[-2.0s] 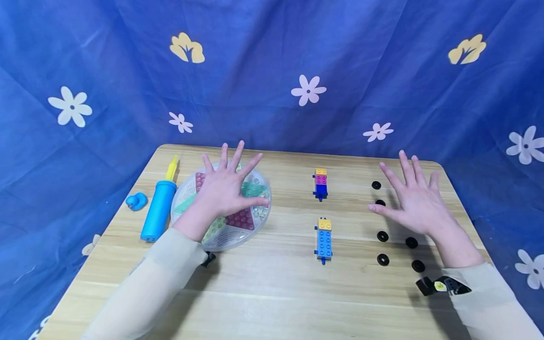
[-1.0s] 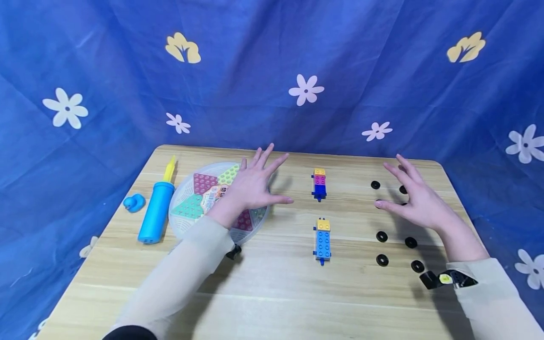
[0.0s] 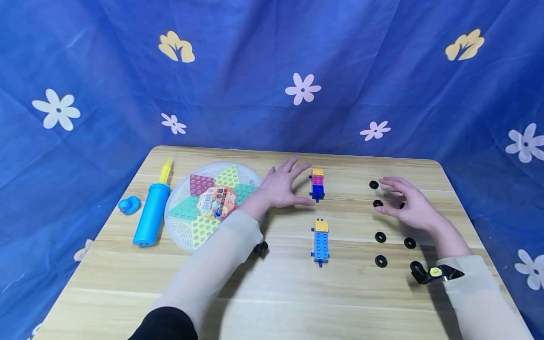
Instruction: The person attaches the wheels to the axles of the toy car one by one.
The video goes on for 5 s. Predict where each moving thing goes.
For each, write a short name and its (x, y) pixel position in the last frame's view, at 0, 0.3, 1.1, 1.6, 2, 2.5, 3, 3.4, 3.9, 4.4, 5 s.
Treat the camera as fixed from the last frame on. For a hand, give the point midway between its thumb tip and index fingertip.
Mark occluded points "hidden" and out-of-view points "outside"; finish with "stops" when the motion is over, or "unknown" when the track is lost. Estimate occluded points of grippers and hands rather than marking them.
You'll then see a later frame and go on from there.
yellow, pink and dark blue block car: (318, 184) (318, 184) (318, 183) (318, 181) (314, 178) (311, 178) (308, 186) (303, 188) (301, 193) stops
black toy wheel: (377, 204) (377, 204) (378, 203) (379, 202) (378, 196) (366, 194) (353, 194) (345, 196) (333, 205) (319, 211) (317, 213)
left hand: (298, 182) (305, 183) (310, 183) (311, 182) (304, 182) (302, 182) (301, 190) (295, 193) (293, 199) (293, 203) (294, 204)
right hand: (365, 195) (365, 201) (361, 203) (362, 203) (361, 197) (349, 195) (339, 195) (332, 197) (320, 207) (308, 212) (305, 214)

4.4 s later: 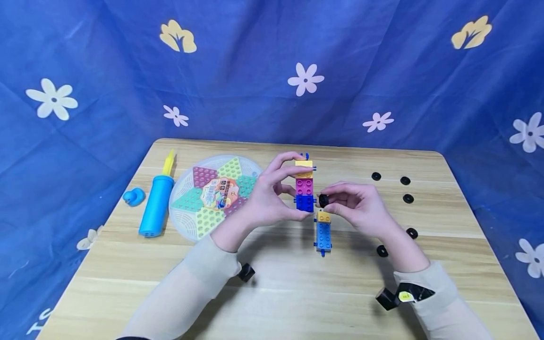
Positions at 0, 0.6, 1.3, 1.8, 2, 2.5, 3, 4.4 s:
black toy wheel: (323, 200) (321, 202) (320, 207) (318, 209) (316, 207) stops
left hand: (296, 193) (298, 195) (299, 200) (299, 203) (297, 201) (294, 195) (293, 200) (298, 176)
right hand: (311, 203) (309, 205) (307, 209) (303, 212) (303, 210) (302, 210) (301, 201) (299, 201)

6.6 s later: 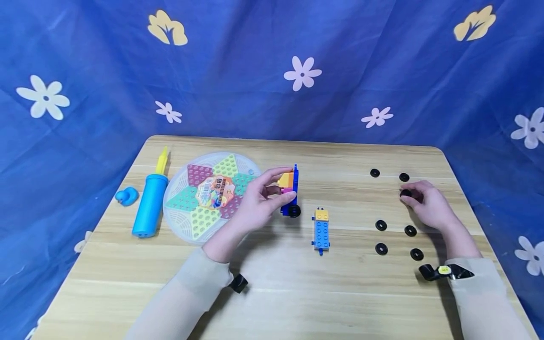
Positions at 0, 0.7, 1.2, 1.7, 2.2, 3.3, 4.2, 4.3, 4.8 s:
yellow, pink and dark blue block car: (290, 191) (299, 192) (304, 193) (308, 194) (312, 195) (311, 199) (309, 198) (308, 198) (304, 201)
black toy wheel: (294, 211) (304, 212) (308, 214) (312, 215) (316, 216) (316, 220) (308, 218) (306, 218) hidden
black toy wheel: (406, 194) (386, 177) (362, 179) (338, 183) (324, 186) (322, 191) (324, 195) (324, 196) (318, 208)
left hand: (279, 181) (288, 182) (293, 184) (299, 185) (303, 186) (303, 190) (298, 190) (297, 191) (296, 199)
right hand: (389, 192) (368, 178) (342, 178) (318, 183) (305, 188) (302, 191) (306, 195) (306, 195) (304, 200)

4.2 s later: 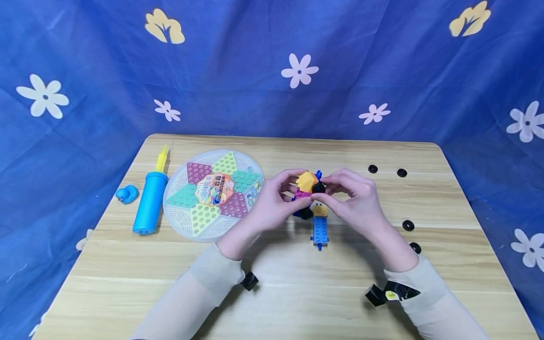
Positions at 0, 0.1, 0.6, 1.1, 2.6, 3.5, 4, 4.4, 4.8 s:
yellow, pink and dark blue block car: (307, 194) (306, 194) (302, 197) (305, 199) (311, 184) (304, 181) (299, 181) (292, 182) (289, 184)
black toy wheel: (306, 213) (304, 214) hidden hidden hidden (288, 171) (300, 164) (296, 165) (295, 167)
black toy wheel: (319, 188) (319, 189) (315, 201) hidden hidden hidden (310, 189) (301, 190) (297, 192)
left hand: (296, 186) (295, 187) (294, 195) (292, 199) (283, 177) (286, 171) (284, 170) (278, 172) (276, 173)
right hand: (303, 191) (304, 191) (301, 195) (296, 199) (307, 192) (298, 196) (300, 200) (325, 183) (351, 168)

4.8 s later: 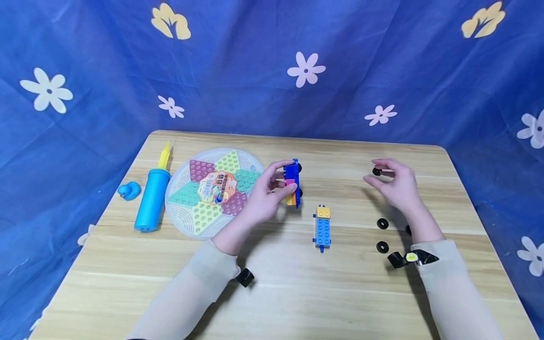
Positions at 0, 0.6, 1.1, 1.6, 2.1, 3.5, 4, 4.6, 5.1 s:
black toy wheel: (299, 167) (298, 169) (300, 168) (303, 168) (307, 168) (309, 170) stops
black toy wheel: (377, 171) (377, 171) (377, 166) (360, 170) (337, 187) (310, 204) (309, 204) stops
right hand: (355, 170) (362, 169) (362, 165) (343, 170) (317, 187) (291, 207) (289, 209) (291, 210) (324, 195)

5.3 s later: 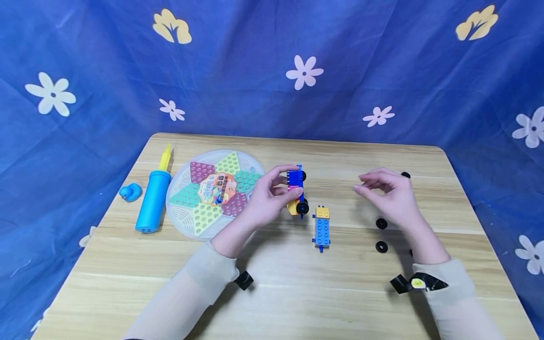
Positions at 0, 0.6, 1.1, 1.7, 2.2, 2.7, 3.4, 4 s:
black toy wheel: (405, 175) (405, 175) (406, 176) (407, 172) (397, 163) (368, 165) (327, 180) (314, 184)
left hand: (286, 179) (283, 180) (280, 180) (282, 181) (284, 182) (288, 181) (295, 183) (296, 185)
right hand: (344, 185) (377, 173) (391, 172) (392, 171) (381, 161) (352, 164) (308, 181) (295, 186)

